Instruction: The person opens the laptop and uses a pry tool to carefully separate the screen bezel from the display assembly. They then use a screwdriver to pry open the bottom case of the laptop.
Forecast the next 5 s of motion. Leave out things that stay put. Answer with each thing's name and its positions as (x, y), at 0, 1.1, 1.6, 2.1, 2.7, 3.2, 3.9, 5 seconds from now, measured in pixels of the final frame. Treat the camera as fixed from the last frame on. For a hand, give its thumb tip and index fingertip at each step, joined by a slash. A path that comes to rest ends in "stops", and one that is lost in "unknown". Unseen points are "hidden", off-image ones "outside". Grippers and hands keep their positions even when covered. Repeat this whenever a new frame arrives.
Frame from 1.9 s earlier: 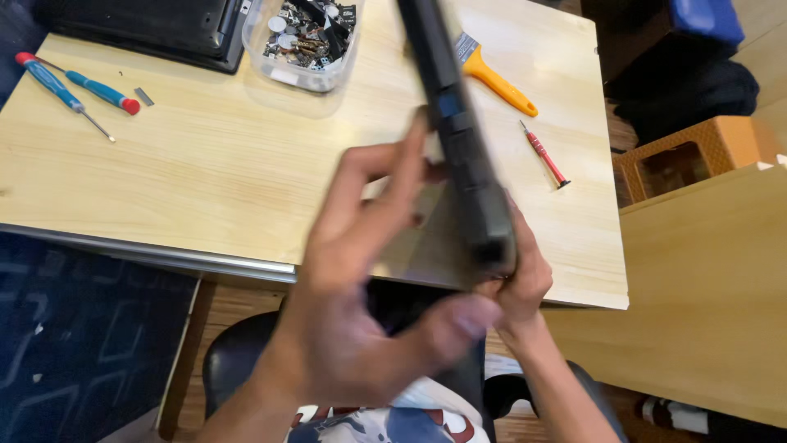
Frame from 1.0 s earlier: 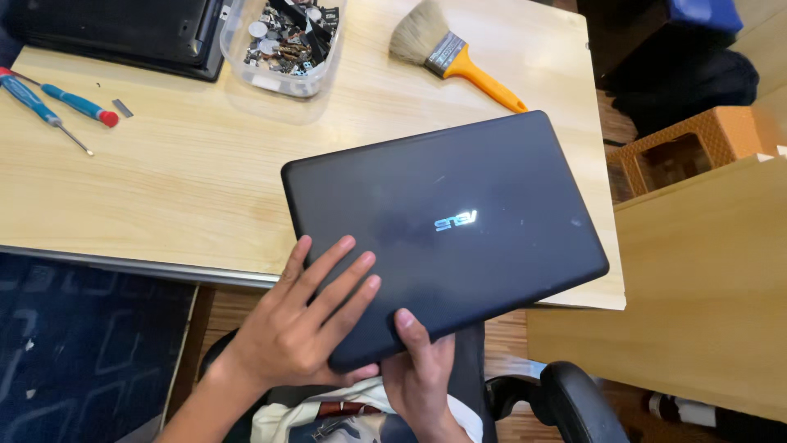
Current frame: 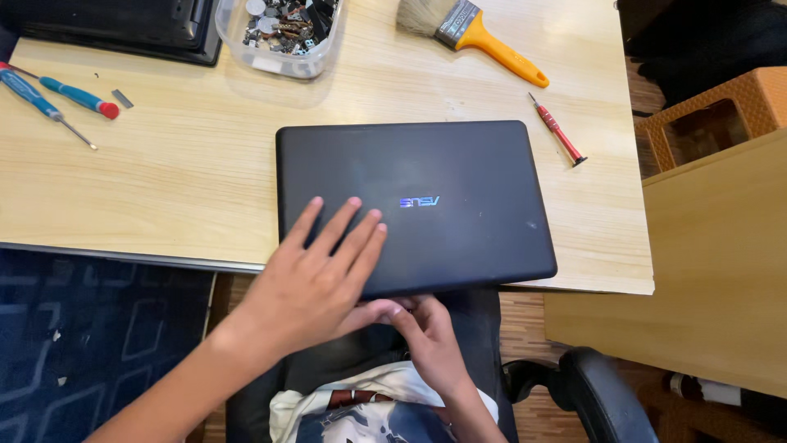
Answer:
black ASUS laptop: (416, 207) (432, 196) (411, 168) (419, 159) (404, 135) (406, 108) (404, 102) (414, 99)
black screen bezel frame: hidden hidden hidden (432, 31) (420, 5) outside outside outside
left hand: (392, 308)/(379, 228) (418, 223)/(435, 203) unknown
right hand: (392, 305)/(380, 309) (445, 284)/(431, 305) (444, 282)/(432, 303) (450, 300)/(438, 328) (524, 75)/(550, 63) (526, 56)/(554, 32) (557, 1)/outside outside

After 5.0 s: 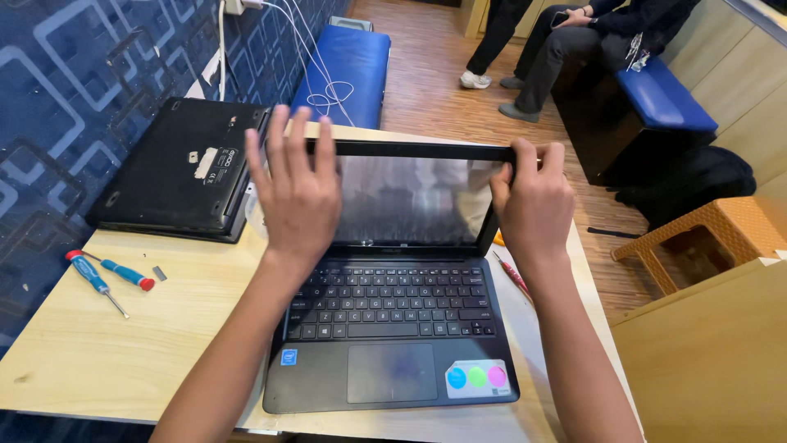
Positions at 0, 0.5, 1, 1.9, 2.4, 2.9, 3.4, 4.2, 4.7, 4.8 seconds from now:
black ASUS laptop: (391, 281) (395, 284) (403, 288) (408, 291) (405, 293) (394, 288) (397, 283) (392, 283) stops
black screen bezel frame: (396, 199) (393, 201) (401, 203) (395, 204) (392, 207) (396, 215) (399, 201) (388, 195) (395, 195) (394, 200)
left hand: (325, 153)/(330, 125) (425, 157)/(422, 138) (449, 159)/(445, 144) (531, 172)/(507, 155) (517, 170)/(505, 148) (287, 245)/(267, 226) (324, 268)/(272, 223) (322, 272)/(280, 229) (302, 258)/(282, 249) (301, 257)/(283, 252)
right hand: (509, 171)/(516, 144) (509, 173)/(518, 150) (512, 174)/(522, 149) (504, 211)/(529, 178) (488, 247)/(511, 229) (481, 249)/(514, 227) (483, 238)/(504, 237) (471, 229)/(489, 233) (473, 244)/(487, 238) (474, 244)/(488, 240)

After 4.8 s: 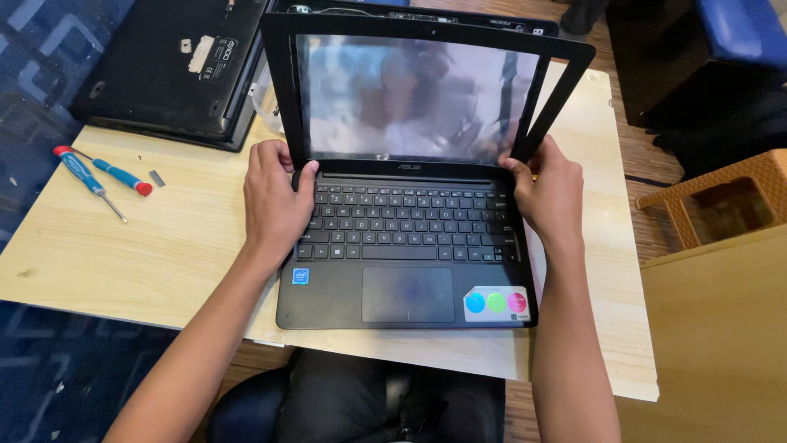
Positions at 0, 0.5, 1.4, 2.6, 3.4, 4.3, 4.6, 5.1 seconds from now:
black screen bezel frame: (418, 101) (423, 94) (426, 86) (418, 105) (412, 101) (414, 96) (418, 96) (399, 94)
left hand: (310, 165)/(290, 157) (307, 148)/(292, 150) (339, 153)/(301, 135) (337, 172)/(295, 159) (341, 172)/(297, 163) (315, 157)/(283, 135) (316, 164)/(283, 120) (341, 142)/(294, 89)
right hand: (506, 160)/(523, 157) (508, 172)/(516, 154) (499, 171)/(520, 148) (486, 185)/(519, 160) (483, 187)/(519, 157) (502, 181)/(513, 148) (514, 176)/(516, 153) (517, 176)/(514, 150)

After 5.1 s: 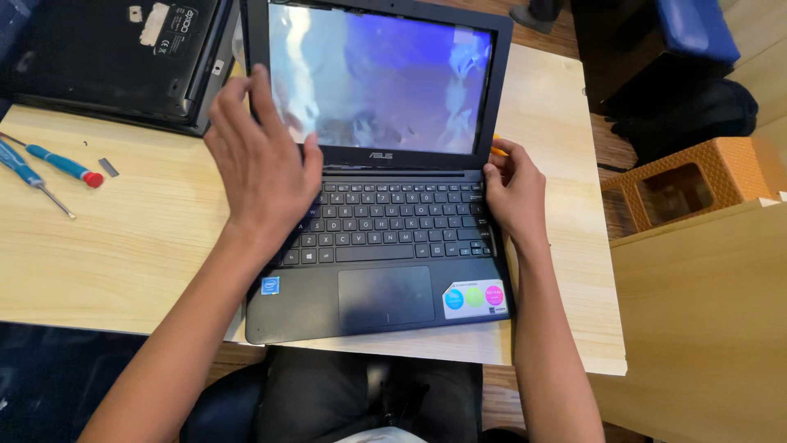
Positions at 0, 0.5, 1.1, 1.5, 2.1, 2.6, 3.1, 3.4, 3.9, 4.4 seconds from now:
black ASUS laptop: (381, 197) (372, 191) (370, 195) (369, 196) (373, 197) (371, 198) (367, 206) (367, 205) (367, 209) (365, 211)
black screen bezel frame: (379, 81) (374, 79) (367, 88) (363, 90) (366, 87) (351, 90) (354, 89) (355, 88) (348, 92) (343, 92)
left hand: (316, 132)/(264, 73) (505, 122)/(488, 69) (511, 66)/(500, 17) (502, 69)/(487, 34) (508, 39)/(516, 9) (498, 34)/(492, 27) (483, 158)/(476, 163) (482, 160)/(476, 170) (488, 157)/(487, 165) (489, 156)/(488, 157)
right hand: (493, 170)/(492, 143) (480, 181)/(492, 145) (467, 199)/(495, 198) (465, 200)/(493, 196) (466, 198)/(494, 197) (465, 198)/(491, 174) (464, 201)/(493, 173) stops

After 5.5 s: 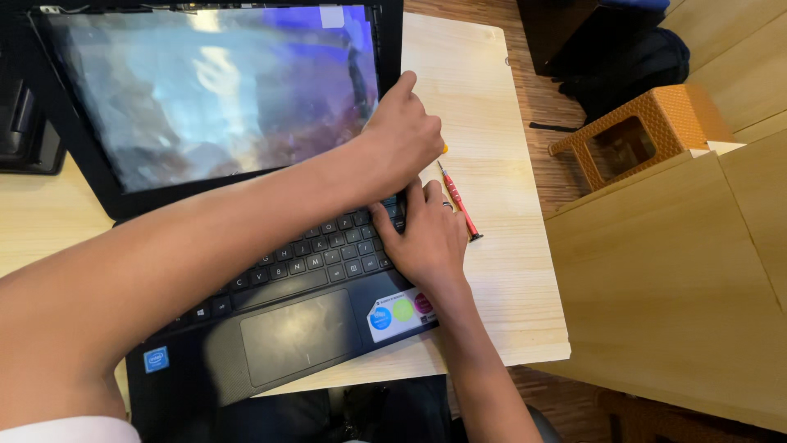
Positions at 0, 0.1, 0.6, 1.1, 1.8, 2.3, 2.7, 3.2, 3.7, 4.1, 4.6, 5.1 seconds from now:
black screen bezel frame: (221, 92) (222, 96) (217, 94) (215, 147) (158, 73) (224, 59) (180, 83) (181, 102) (142, 94) (83, 77) (94, 70) (156, 35)
left hand: (410, 147)/(412, 159) (407, 147)/(407, 159) (406, 140)/(402, 146) (433, 154)/(431, 150) (408, 84)/(411, 96) outside (37, 166)/outside (9, 184)/(12, 158) (146, 211)/(133, 177) (80, 195)/(68, 159) (103, 198)/(83, 177) (102, 219)/(75, 198)
right hand: (377, 205)/(406, 188) (378, 205)/(405, 188) (377, 203)/(406, 167) (383, 216)/(408, 189) (369, 147)/(376, 138) (371, 143)/(368, 137) (367, 127)/(343, 106) (196, 217)/(178, 168) (197, 188)/(198, 199) (176, 195)/(162, 174) (307, 145)/(272, 79) (386, 80)/(373, 69)

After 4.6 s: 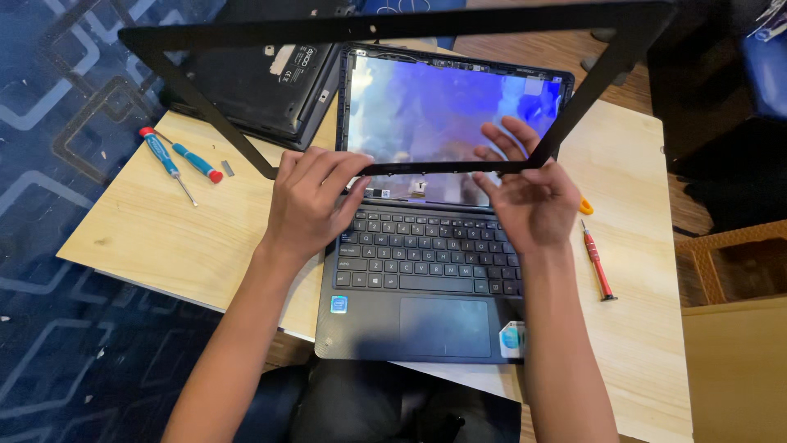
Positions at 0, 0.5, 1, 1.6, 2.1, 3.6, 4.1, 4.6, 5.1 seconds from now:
black ASUS laptop: (437, 228) (437, 228) (437, 228) (447, 226) (442, 223) (467, 228) (479, 235) (465, 235) (459, 231)
black screen bezel frame: (406, 96) (455, 83) (768, 83) (617, 158) (594, 151) (587, 148) stops
left hand: (368, 177)/(372, 160) (378, 190)/(376, 172) (350, 182)/(324, 214) (370, 169)/(359, 196) (372, 143)/(344, 135) (374, 120)/(382, 139) (355, 120)/(342, 111) (478, 375)/(512, 322) (506, 361)/(534, 323)
right hand: (521, 176)/(504, 124) (591, 143)/(578, 132) (753, 204)/(756, 194) (686, 213)/(710, 205) (652, 200)/(668, 189) (613, 183)/(596, 180) (706, 192)/(713, 184) (674, 253)/(675, 237) (563, 377)/(587, 321)

